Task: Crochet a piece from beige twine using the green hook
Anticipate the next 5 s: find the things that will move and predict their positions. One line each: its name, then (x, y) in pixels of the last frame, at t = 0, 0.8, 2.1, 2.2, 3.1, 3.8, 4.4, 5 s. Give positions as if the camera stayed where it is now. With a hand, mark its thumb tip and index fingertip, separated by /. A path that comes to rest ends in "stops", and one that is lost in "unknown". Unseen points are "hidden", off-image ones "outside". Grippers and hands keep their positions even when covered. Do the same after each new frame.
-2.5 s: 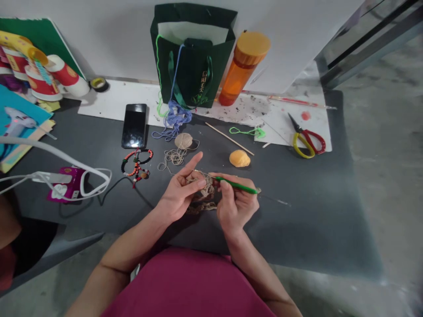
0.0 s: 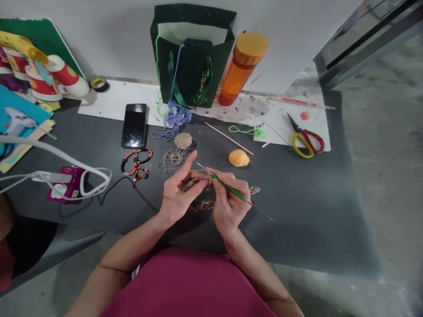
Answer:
green crochet hook: (231, 188) (250, 169) (226, 179) (226, 180) (218, 193) (235, 171) (233, 175) (223, 187)
beige twine crochet piece: (201, 194) (222, 202) (201, 196) (199, 198) (195, 198) (196, 198) stops
left hand: (208, 181)/(197, 153) (162, 150)/(168, 151) (210, 185)/(194, 143) (209, 183)/(194, 144) (202, 178)/(196, 150) (201, 181)/(202, 156) (207, 184)/(190, 142) (205, 180)/(193, 149)
right hand: (213, 180)/(216, 180) (249, 170)/(243, 171) (211, 176)/(215, 177) (210, 177)/(215, 177) (205, 184)/(202, 184) (224, 170)/(221, 172) (217, 175)/(218, 175) (208, 181)/(208, 179)

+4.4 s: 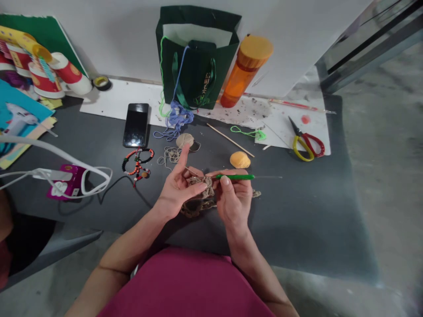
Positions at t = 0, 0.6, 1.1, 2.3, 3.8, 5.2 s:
green crochet hook: (235, 177) (224, 188) (243, 185) (239, 186) (241, 191) (237, 186)
left hand: (209, 185)/(192, 143) (207, 181)/(195, 149) (205, 182)/(200, 151) (206, 181)/(203, 159) (205, 181)/(200, 154) (208, 183)/(202, 154)
right hand: (219, 176)/(220, 177) (210, 182)/(210, 180) (226, 180)/(226, 179) (222, 181)/(219, 180) (220, 185)/(217, 183) (222, 181)/(218, 179)

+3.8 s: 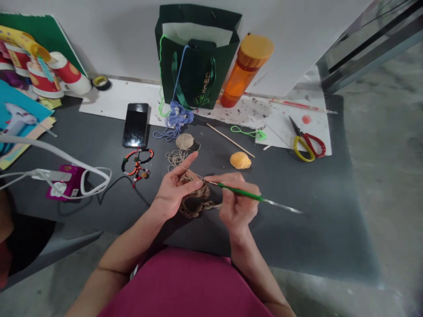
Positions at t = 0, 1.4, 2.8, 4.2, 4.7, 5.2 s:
green crochet hook: (241, 192) (237, 187) (244, 180) (240, 174) (234, 192) (233, 179)
left hand: (205, 182)/(199, 154) (208, 184)/(202, 155) (203, 181)/(203, 159) stops
right hand: (220, 186)/(217, 184) (222, 181)/(218, 180) (232, 177)/(227, 179) (231, 175)/(227, 177) (215, 187)/(213, 183) (217, 178)/(217, 177)

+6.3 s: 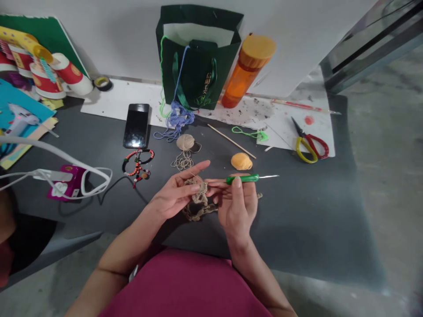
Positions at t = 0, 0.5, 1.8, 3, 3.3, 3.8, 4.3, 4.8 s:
green crochet hook: (243, 179) (221, 200) (246, 189) (236, 181) (219, 198) (243, 182) (236, 178) (230, 175)
left hand: (201, 188)/(207, 164) (206, 183)/(203, 160) (205, 185)/(203, 163) (207, 188)/(208, 164) (206, 183)/(204, 162) (205, 186)/(209, 165) (210, 191)/(208, 165) (208, 183)/(206, 164)
right hand: (234, 177)/(228, 181) (207, 190)/(206, 187) (229, 188)/(226, 187) (223, 180)/(220, 179) (207, 189)/(203, 185) (230, 180)/(227, 181) unknown

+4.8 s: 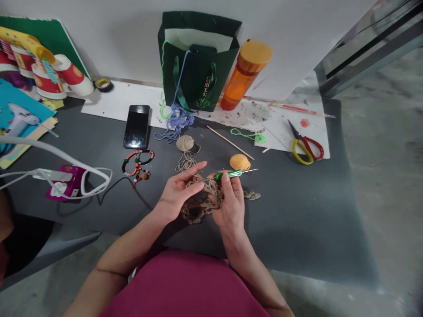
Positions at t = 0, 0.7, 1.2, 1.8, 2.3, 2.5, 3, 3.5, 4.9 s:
green crochet hook: (229, 175) (237, 184) (220, 193) (216, 199) (244, 180) (234, 179) (219, 197) (245, 185) (224, 191)
right hand: (224, 172)/(217, 176) (223, 182)/(217, 182) (209, 188)/(203, 183) (207, 188)/(203, 185) (234, 178)/(228, 179) (227, 177)/(222, 179) (209, 187)/(206, 185) (231, 183)/(227, 182) (210, 185)/(211, 182)

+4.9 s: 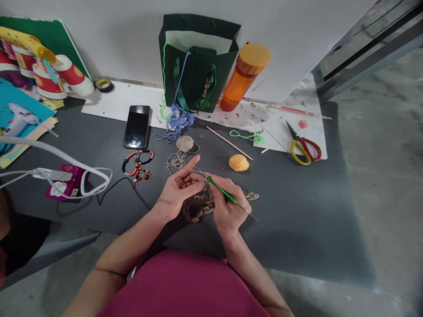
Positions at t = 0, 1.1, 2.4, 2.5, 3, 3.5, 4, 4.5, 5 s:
green crochet hook: (223, 191) (240, 178) (222, 195) (227, 194) (244, 185) (240, 179) (221, 199) (245, 186) (242, 180)
left hand: (207, 185)/(201, 157) (203, 183)/(204, 161) (207, 187)/(199, 154) (207, 187)/(202, 156) (206, 188)/(208, 160) (205, 190)/(212, 164) (205, 183)/(200, 157) (206, 184)/(203, 159) (206, 188)/(208, 165)
right hand: (210, 184)/(210, 182) (232, 178)/(226, 179) (210, 187)/(211, 185) (211, 187)/(213, 186) (231, 185)/(227, 183) (234, 180)/(226, 180) (209, 190)/(207, 186) (231, 184)/(226, 183) (234, 182)/(225, 179)

